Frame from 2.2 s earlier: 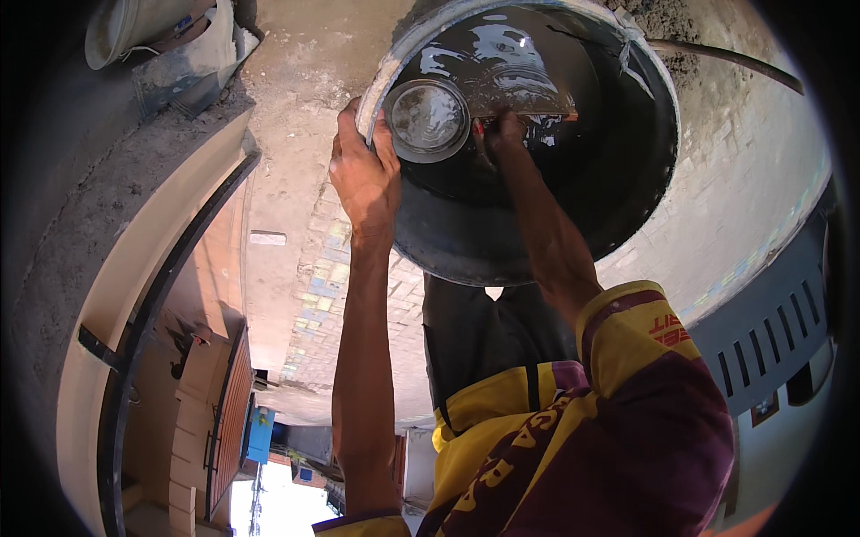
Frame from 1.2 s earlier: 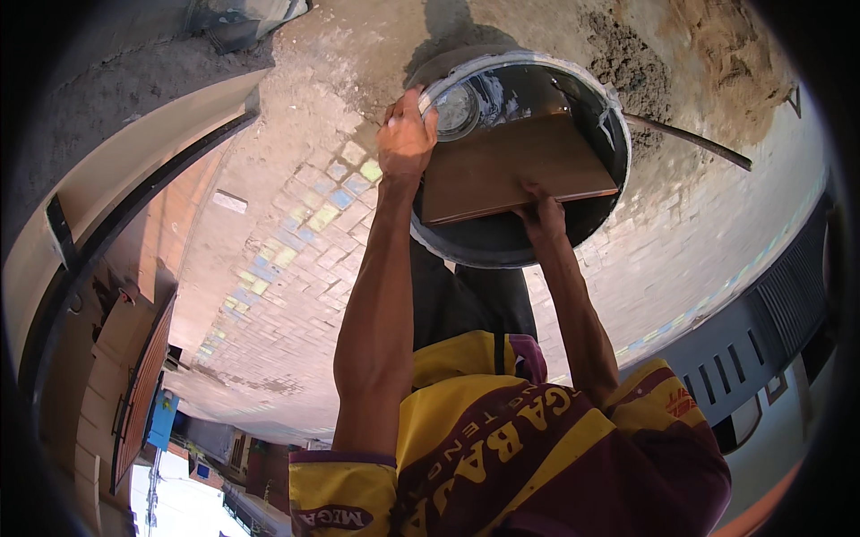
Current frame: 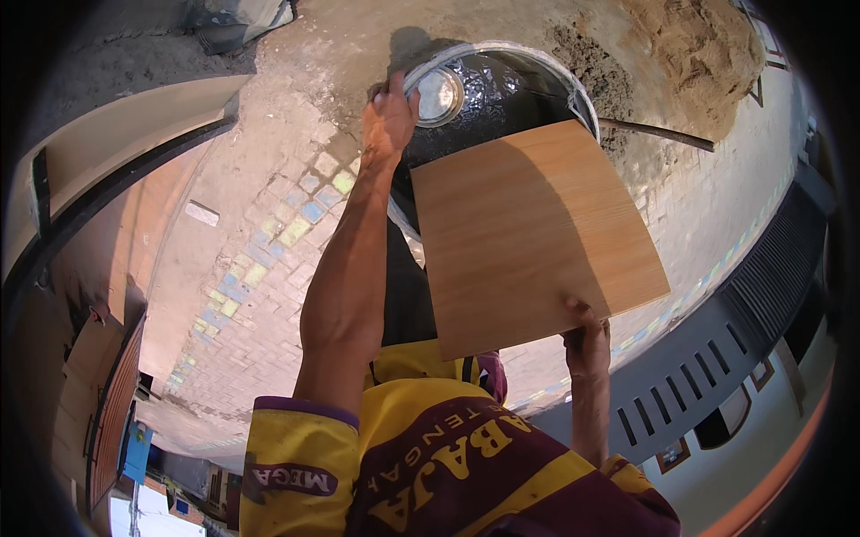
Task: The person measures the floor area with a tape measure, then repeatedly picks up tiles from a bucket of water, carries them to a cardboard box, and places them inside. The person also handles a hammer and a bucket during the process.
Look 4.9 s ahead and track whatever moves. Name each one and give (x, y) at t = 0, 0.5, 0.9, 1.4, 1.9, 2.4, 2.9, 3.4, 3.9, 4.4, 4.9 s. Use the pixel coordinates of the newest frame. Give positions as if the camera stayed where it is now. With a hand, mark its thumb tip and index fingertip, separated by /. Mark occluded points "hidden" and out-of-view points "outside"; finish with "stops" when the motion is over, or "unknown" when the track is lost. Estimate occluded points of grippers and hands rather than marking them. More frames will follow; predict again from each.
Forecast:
stack of wood-look ceramic tiles: (533, 231) (522, 221) (515, 212) (513, 198) (505, 238) (378, 312) (206, 326) (124, 293) (91, 227) (69, 193) hidden
left hand: (416, 92)/(402, 75) (415, 187)/(382, 184) (452, 257)/(446, 253) (447, 249)/(444, 252) (433, 286)/(434, 288) (321, 364)/(337, 350) (196, 365)/(216, 363) (115, 335)/(130, 341) (74, 249)/(84, 258) (51, 194)/(58, 201) unknown
right hand: (573, 303)/(576, 289) (561, 296)/(563, 279) (546, 278)/(545, 255) (601, 212)/(593, 225) (593, 259)/(588, 273) (490, 326)/(499, 309) (242, 319)/(274, 308) (140, 266)/(170, 265) (104, 233)/(127, 242) (82, 213)/(100, 228) (56, 135)/(66, 152)

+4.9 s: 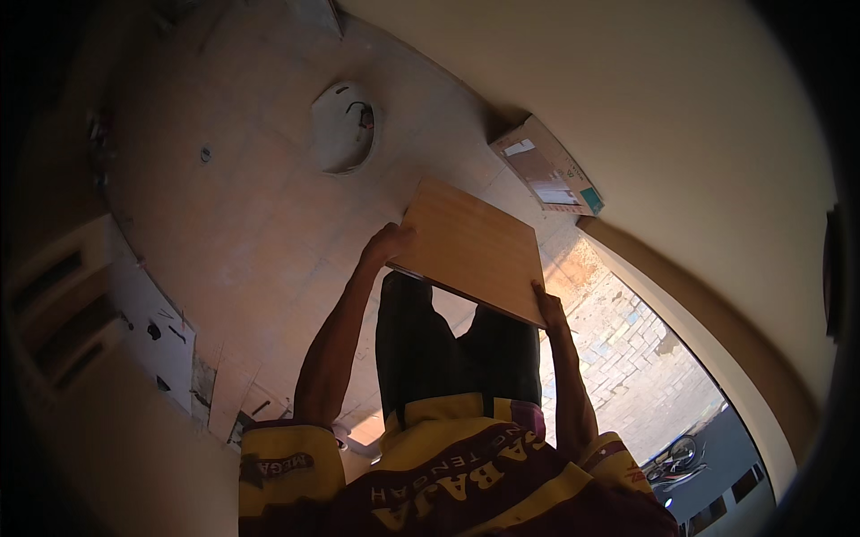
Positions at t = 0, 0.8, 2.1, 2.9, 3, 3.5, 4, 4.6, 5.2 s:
stack of wood-look ceramic tiles: (473, 250) (420, 114) (464, 90) (446, 74) stops
left hand: (420, 229)/(401, 236) (379, 76)/(367, 79) (408, 24)/(400, 32) (404, 26)/(399, 29) (401, 27)/(400, 30) (402, 25)/(399, 29) (402, 25)/(397, 25) (395, 30)/(393, 36) (384, 37)/(383, 40)
right hand: (536, 280)/(533, 299) (465, 136)/(463, 155) (511, 96)/(493, 99) (464, 76)/(466, 66) (465, 77)/(466, 67) (468, 79)/(467, 64) (466, 80)/(465, 65) (459, 80)/(458, 68) (458, 81)/(461, 83)

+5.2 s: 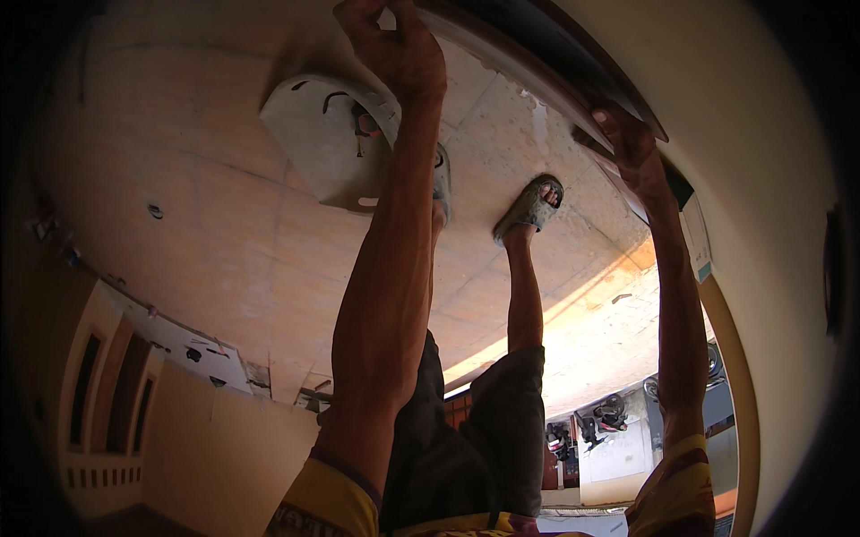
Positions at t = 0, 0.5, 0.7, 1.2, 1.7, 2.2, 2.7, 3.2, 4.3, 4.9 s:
stack of wood-look ceramic tiles: (531, 51) (531, 51) (532, 53) (528, 48) (507, 36) (495, 14) (522, 45) (516, 41) hidden hidden
left hand: outside outside outside outside/(383, 1) outside/(387, 4) outside outside (375, 192)/(353, 167) (705, 396)/(708, 385) (725, 345)/(724, 337)
right hand: (596, 114)/(586, 100) (594, 118)/(590, 106) (592, 121)/(590, 109) (597, 111)/(597, 99) (589, 83)/(583, 67) (525, 30)/(521, 20) (559, 211)/(566, 188) (511, 426)/(516, 420) (562, 419)/(558, 414) (667, 394)/(665, 393)

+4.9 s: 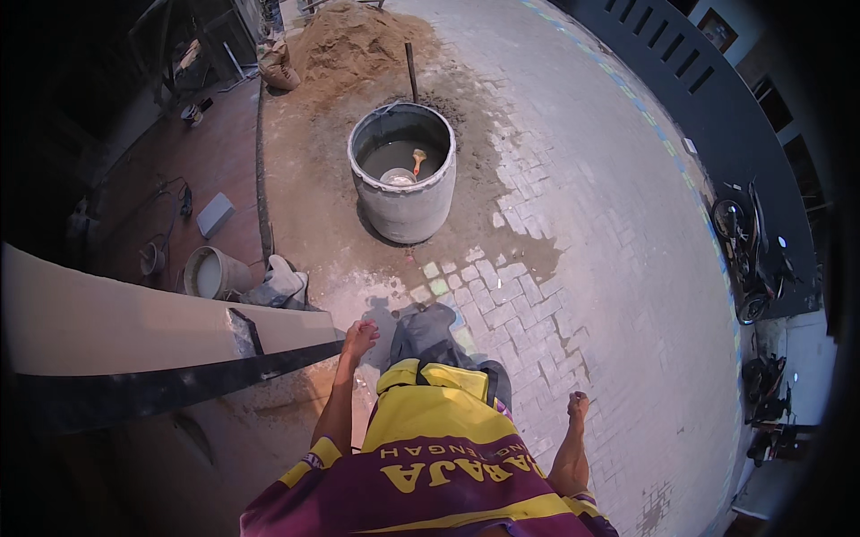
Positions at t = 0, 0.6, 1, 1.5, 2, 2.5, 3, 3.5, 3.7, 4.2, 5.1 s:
stack of tiles with red-brown ribbed backs: hidden hidden hidden hidden (396, 217) (393, 217) (383, 218) (384, 216) (381, 200) (383, 188) (375, 161)
left hand: (373, 324)/(372, 322) (338, 188)/(331, 186) (392, 195)/(391, 195) (370, 233)/(363, 241) (373, 251)/(373, 258) (370, 251)/(369, 260) (362, 251)/(360, 260) (361, 237)/(360, 250) (358, 214)/(346, 229) (369, 200)/(375, 208) (377, 167)/(381, 183)
right hand: (570, 394)/(573, 393) (435, 162)/(433, 161) (405, 178)/(409, 177) (393, 186)/(394, 185) (382, 184)/(381, 180) (378, 183)/(376, 178) (381, 185)/(392, 181) (381, 188)/(380, 193) (382, 190)/(382, 195) (384, 173)/(384, 180) (383, 138)/(383, 145)

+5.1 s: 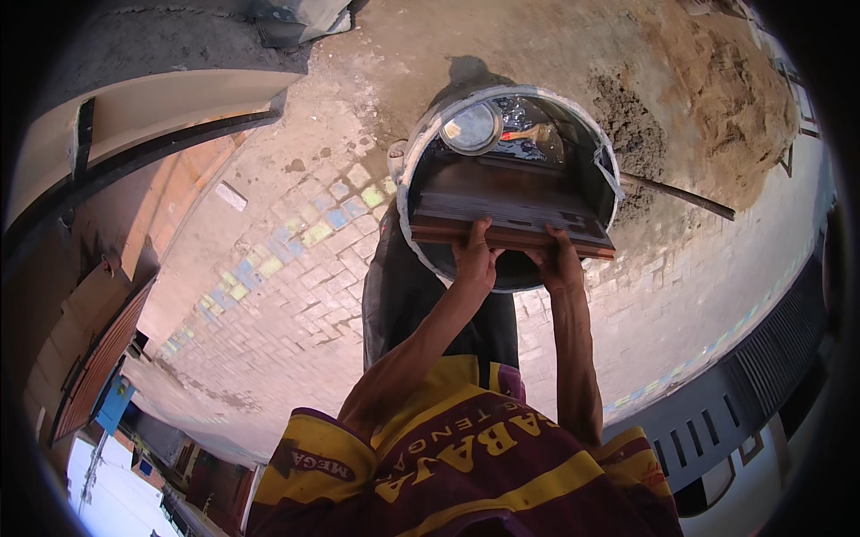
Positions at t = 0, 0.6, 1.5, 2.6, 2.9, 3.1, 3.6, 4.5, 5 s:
stack of tiles with red-brown ribbed backs: (508, 208) (519, 295) (501, 280) (563, 282) (532, 330) (415, 332) (268, 327) (198, 225) (144, 192)
left hand: (488, 218)/(469, 216) (485, 348)/(488, 336) (469, 350)/(477, 339) (529, 194)/(499, 185) (389, 252)/(419, 226) (352, 280)/(377, 247) (306, 313)/(299, 309) (244, 389)/(247, 389) (99, 302)/(101, 301)
right hand: (551, 227)/(545, 219) (567, 352)/(560, 339) (522, 346)/(520, 323) (581, 352)/(590, 333) (552, 446)/(583, 418) (451, 454)/(450, 434) (283, 339)/(283, 327) (202, 240)/(206, 224) (144, 206)/(148, 200)

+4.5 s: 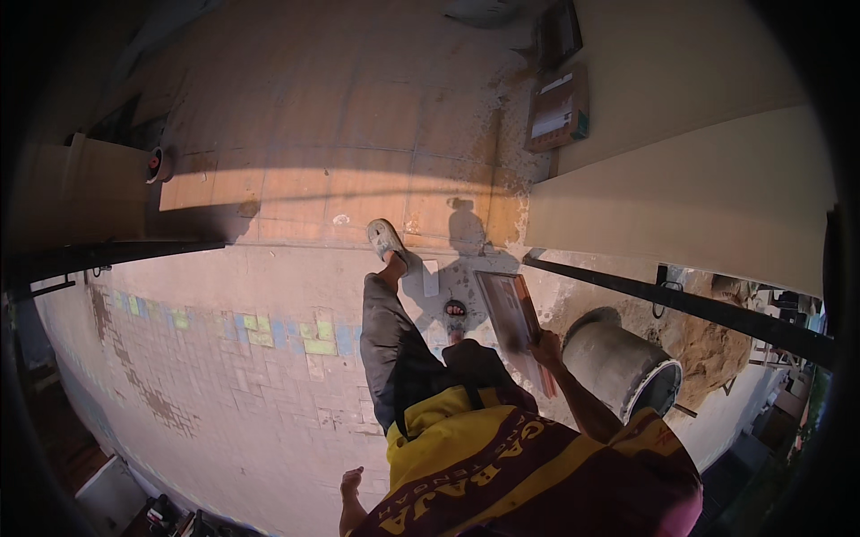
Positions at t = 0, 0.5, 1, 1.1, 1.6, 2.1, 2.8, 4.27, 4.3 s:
stack of tiles with red-brown ribbed backs: (513, 326) (490, 248) (480, 159) (485, 137) (506, 63) (520, 32) (540, 7) (549, 24) (549, 22)
left hand: (367, 471)/(359, 470) (181, 226)/(181, 226) (207, 128)/(205, 131) (202, 131)/(201, 137) (247, 45)/(243, 56) outside outside outside outside
right hand: (525, 346)/(533, 336) (498, 268)/(506, 268) (473, 181)/(487, 185) (479, 156)/(489, 160) (504, 65)/(509, 73) (529, 31)/(526, 46) (537, 4)/(541, 12) (551, 26)/(557, 32) (551, 25)/(557, 30)

